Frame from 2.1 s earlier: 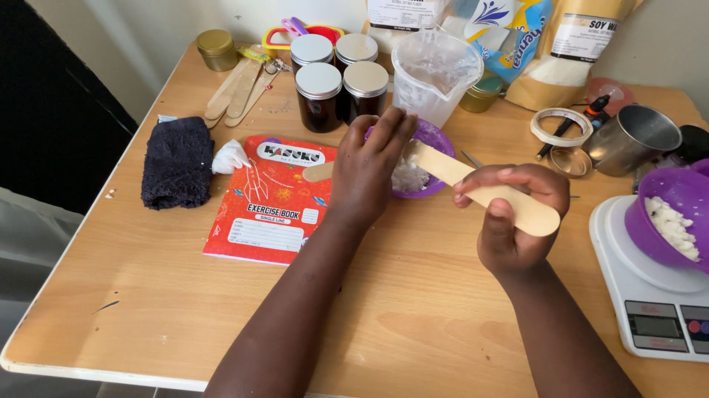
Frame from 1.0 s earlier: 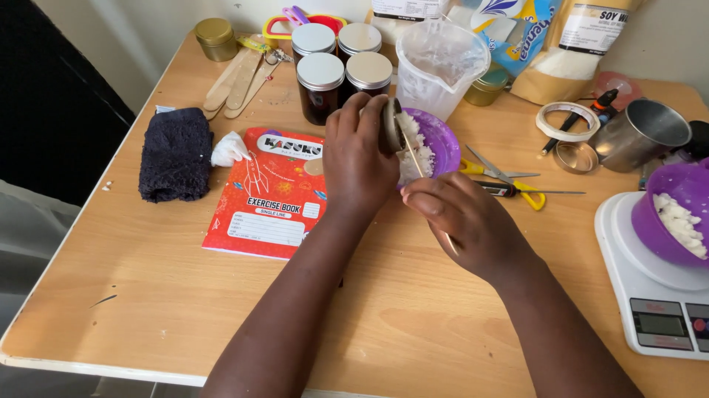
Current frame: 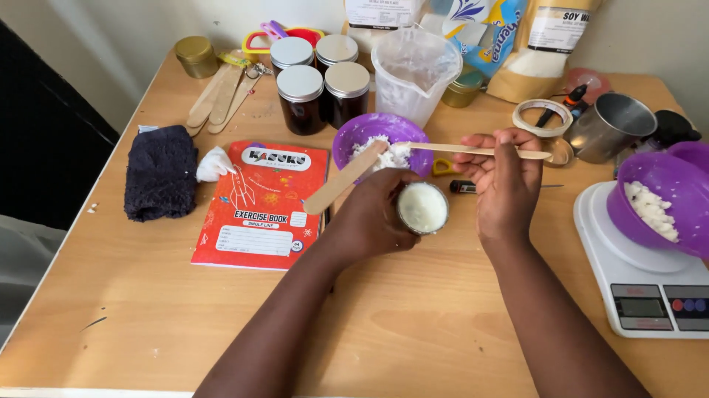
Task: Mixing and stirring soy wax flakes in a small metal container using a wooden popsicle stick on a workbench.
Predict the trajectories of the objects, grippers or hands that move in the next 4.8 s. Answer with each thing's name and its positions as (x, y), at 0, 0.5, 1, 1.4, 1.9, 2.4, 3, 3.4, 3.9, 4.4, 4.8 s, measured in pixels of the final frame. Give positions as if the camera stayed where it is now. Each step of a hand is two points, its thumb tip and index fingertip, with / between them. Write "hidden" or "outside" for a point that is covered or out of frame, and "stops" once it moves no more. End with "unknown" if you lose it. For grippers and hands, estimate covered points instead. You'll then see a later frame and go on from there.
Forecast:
small metal tin of wax: (421, 207) (429, 242) stops
pale wooden popsicle stick: (474, 150) (475, 151) (478, 150) (476, 150) (453, 151) (442, 156) (454, 154) (471, 143) (448, 153) (454, 150) (453, 144)
darker wax-coated popsicle stick: (347, 177) (347, 177) (335, 163) (328, 151) (342, 155) (344, 154) (327, 150) (336, 156) (349, 157) (340, 156) (314, 152)
left hand: (415, 241)/(423, 182) (425, 274)/(435, 220) (351, 163)/(363, 188) (304, 146)/(317, 170) (310, 140)/(338, 147) (314, 143)/(342, 148) (297, 146)/(326, 147) (302, 149)/(331, 152) (316, 144)/(345, 149) (307, 149)/(335, 149) (285, 147)/(312, 143)
right hand: (508, 135)/(503, 133) (508, 135)/(504, 133) (508, 136)/(501, 137) (513, 133)/(497, 139) (475, 143)/(466, 149) (456, 150)/(448, 153) (479, 142)/(472, 147) (526, 138)/(488, 129) (480, 153)/(479, 156) (487, 153)/(486, 154) (518, 142)/(505, 154)

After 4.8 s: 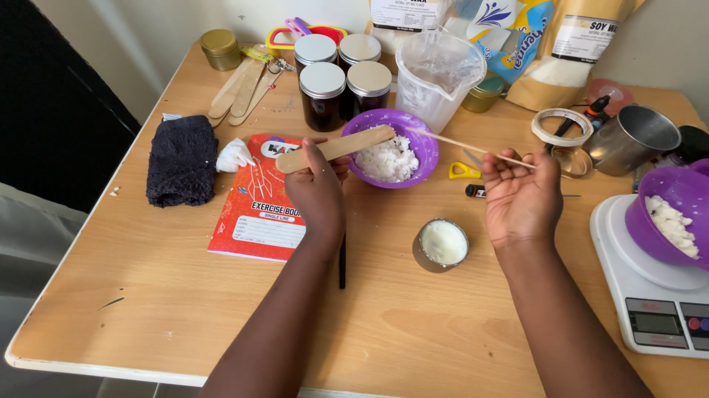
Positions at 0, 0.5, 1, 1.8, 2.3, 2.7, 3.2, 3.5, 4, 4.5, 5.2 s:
pale wooden popsicle stick: (473, 148) (493, 149) (515, 148) (506, 191) (511, 207) (510, 221) (499, 223) (497, 220) (498, 206) (500, 188) (537, 208)
darker wax-coated popsicle stick: (336, 148) (356, 150) (354, 155) stops
left hand: (307, 141)/(334, 140) (334, 139)/(338, 147) (350, 155)/(322, 173) (448, 283)/(429, 218) (449, 272)/(440, 221) (445, 269)/(442, 220) (439, 267)/(442, 217) (438, 267)/(442, 219) (439, 266)/(443, 218) (440, 269)/(443, 217) (442, 273)/(444, 215)
right hand: (540, 149)/(525, 161) (577, 144)/(524, 148) (611, 142)/(560, 141) (532, 165)/(508, 167) (567, 167)/(523, 211) (533, 193)/(520, 234) (510, 200)/(500, 242) (507, 194)/(499, 234) (506, 167)/(500, 213) (510, 147)/(513, 177) (561, 171)/(548, 218)

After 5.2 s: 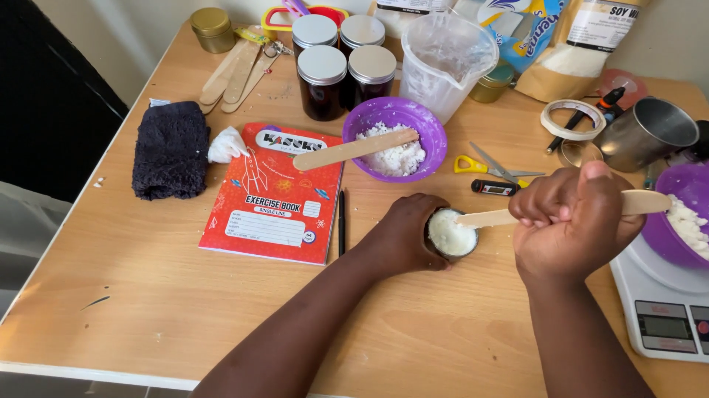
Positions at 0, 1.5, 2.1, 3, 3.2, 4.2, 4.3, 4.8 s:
pale wooden popsicle stick: (561, 210) (519, 202) (526, 199) (537, 218) (543, 215) (512, 238) (506, 242) (503, 230)
left hand: (448, 272)/(451, 211) (448, 268)/(450, 216) (432, 261)/(443, 188) (449, 264)/(444, 213) stops
right hand: (591, 170)/(572, 220) (528, 161)/(519, 206) (545, 158)/(546, 205) (559, 190)/(543, 231) (564, 185)/(552, 227) (514, 214)/(502, 250) (502, 218)/(493, 253) (498, 208)/(492, 239)

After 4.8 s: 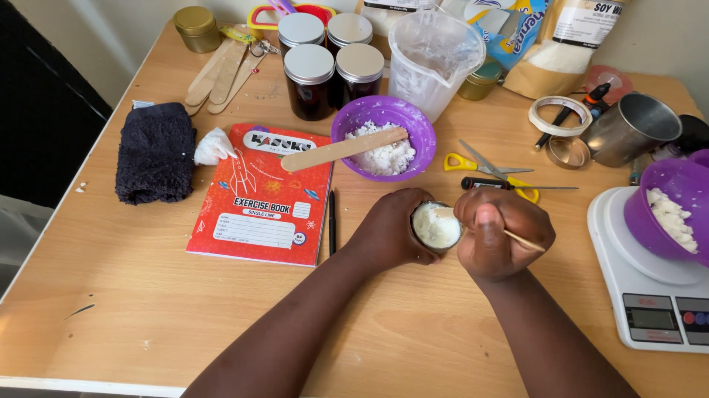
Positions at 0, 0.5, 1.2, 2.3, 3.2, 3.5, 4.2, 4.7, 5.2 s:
pale wooden popsicle stick: (491, 227) (494, 202) (499, 178) (492, 226) (537, 207) (517, 212) (515, 217) (501, 199) (515, 193)
left hand: (436, 262)/(435, 208) (433, 262)/(434, 209) (433, 262)/(436, 207) (432, 263)/(430, 211) (423, 250)/(441, 192) (425, 247)/(439, 188) (438, 248)/(438, 202) (426, 255)/(437, 201) (431, 269)/(429, 176)
right hand: (486, 205)/(480, 236) (494, 170)/(493, 211) (512, 134)/(515, 173) (493, 205)/(497, 233) (561, 178)/(543, 218) (529, 190)/(526, 227) (528, 195)/(528, 227) (514, 176)/(509, 212) (540, 167)/(539, 200)

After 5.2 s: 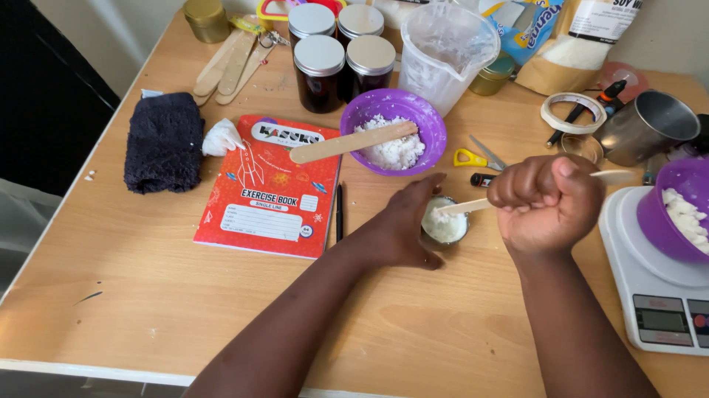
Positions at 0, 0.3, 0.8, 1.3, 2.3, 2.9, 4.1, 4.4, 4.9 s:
pale wooden popsicle stick: (530, 193) (533, 215) (500, 228) (515, 183) (517, 223) (506, 213) (539, 216) (541, 216) (516, 230)
left hand: (440, 268)/(439, 175) (445, 260)/(442, 204) (441, 258)/(442, 204) (441, 261)/(445, 206) (441, 255)/(439, 202) (439, 257)/(440, 202) (444, 258)/(437, 197) (443, 258)/(438, 198) (440, 257)/(443, 202)
right hand: (557, 167)/(554, 201) (541, 194)/(538, 229) (493, 210)/(495, 239) (520, 150)/(524, 189) (522, 210)/(518, 234) (502, 195)/(503, 227) (552, 197)/(550, 228) (555, 198)/(551, 231) (513, 217)/(511, 244)

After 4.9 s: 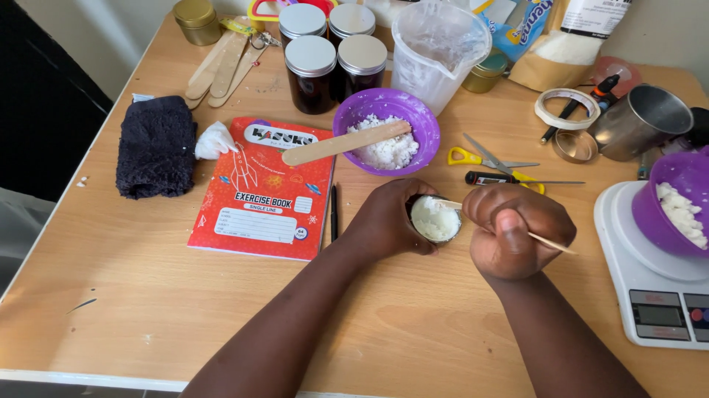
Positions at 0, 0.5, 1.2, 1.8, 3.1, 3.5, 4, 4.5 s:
small metal tin of wax: (434, 220) (434, 222) (436, 190) (383, 148) (407, 116) (417, 100) (395, 102) (407, 114)
pale wooden popsicle stick: (505, 226) (507, 188) (563, 184) (488, 166) (505, 139) (496, 144) (491, 150) (489, 145)
left hand: (432, 254)/(434, 199) (432, 259)/(436, 201) (439, 214)/(436, 151) (388, 168)/(366, 110) (383, 135)/(418, 80) (388, 95)/(433, 81) (382, 93)/(416, 83) (391, 108)/(432, 86)
right hand: (502, 212)/(501, 239) (525, 163)/(525, 199) (551, 161)/(513, 182) (503, 164)/(483, 160) (534, 129)/(510, 137) (507, 137)/(497, 136) (502, 149)/(495, 147) (506, 138)/(488, 140)

